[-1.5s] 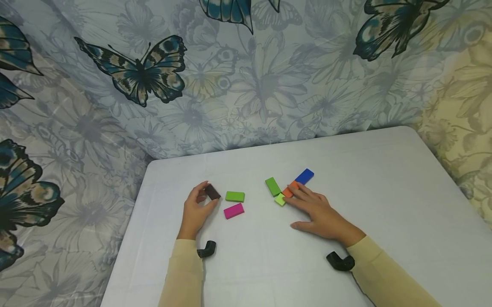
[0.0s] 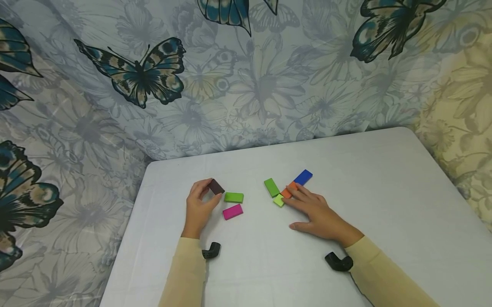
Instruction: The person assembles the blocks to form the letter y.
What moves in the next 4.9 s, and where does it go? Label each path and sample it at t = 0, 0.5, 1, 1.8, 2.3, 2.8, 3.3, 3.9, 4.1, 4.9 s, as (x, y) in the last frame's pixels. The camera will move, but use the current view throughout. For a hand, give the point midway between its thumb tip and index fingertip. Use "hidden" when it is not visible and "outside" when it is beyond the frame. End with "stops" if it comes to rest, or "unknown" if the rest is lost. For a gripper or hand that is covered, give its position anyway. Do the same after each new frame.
dark brown block: (217, 187) (225, 184) (234, 178) (245, 171) (252, 171) (258, 170) (259, 169) (260, 170) stops
left hand: (223, 187) (232, 184) (241, 178) (252, 172) (259, 171) (265, 169) (266, 168) (268, 168) stops

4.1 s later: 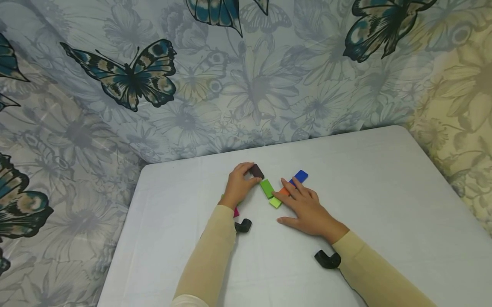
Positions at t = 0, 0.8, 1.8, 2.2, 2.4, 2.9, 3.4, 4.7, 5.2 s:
magenta block: (236, 212) (236, 212) (236, 212) (236, 212) (236, 212) (236, 212) (236, 212) (236, 212) (227, 217)
left hand: (264, 170) (266, 171) (264, 170) (256, 167) (252, 167) (239, 168) (222, 172) (229, 206) (235, 213)

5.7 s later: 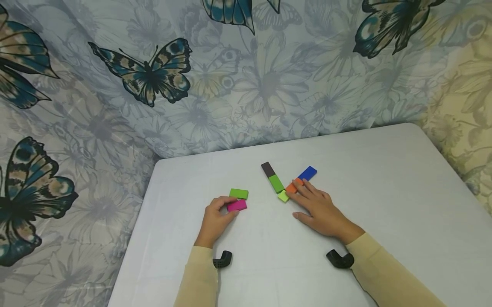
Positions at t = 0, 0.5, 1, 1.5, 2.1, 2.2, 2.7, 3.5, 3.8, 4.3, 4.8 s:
magenta block: (237, 206) (237, 205) (241, 204) (245, 204) (254, 206) (257, 207) (268, 209) (270, 209) (271, 209) (273, 207) (274, 206)
left hand: (244, 206) (244, 205) (247, 205) (252, 204) (262, 206) (264, 207) (275, 208) (269, 208) (270, 207) stops

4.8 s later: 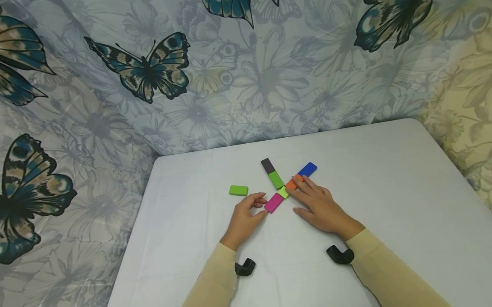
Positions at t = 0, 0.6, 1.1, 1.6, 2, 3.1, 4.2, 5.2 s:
left hand: (273, 203) (273, 204) (275, 205) (277, 206) (277, 206) (239, 183) (223, 171) (247, 186)

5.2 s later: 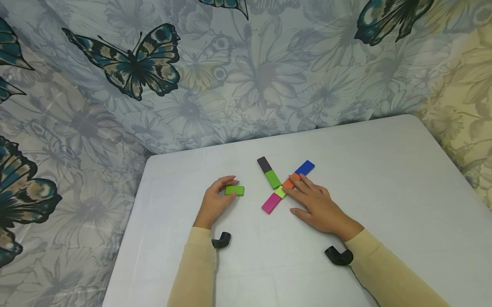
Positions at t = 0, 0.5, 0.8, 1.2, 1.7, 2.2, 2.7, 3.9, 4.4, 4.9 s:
green block: (234, 190) (235, 190) (234, 188) (231, 186) (229, 184) (229, 183) (229, 183) (230, 193) (230, 200) (233, 206)
left hand: (243, 186) (244, 187) (243, 187) (240, 184) (239, 183) (238, 182) (239, 182) (239, 192) (239, 200) (241, 204)

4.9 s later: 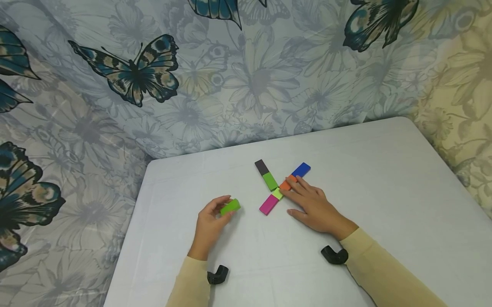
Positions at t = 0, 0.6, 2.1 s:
green block: (231, 207) (242, 216) (255, 220)
left hand: (239, 205) (252, 213) (253, 216)

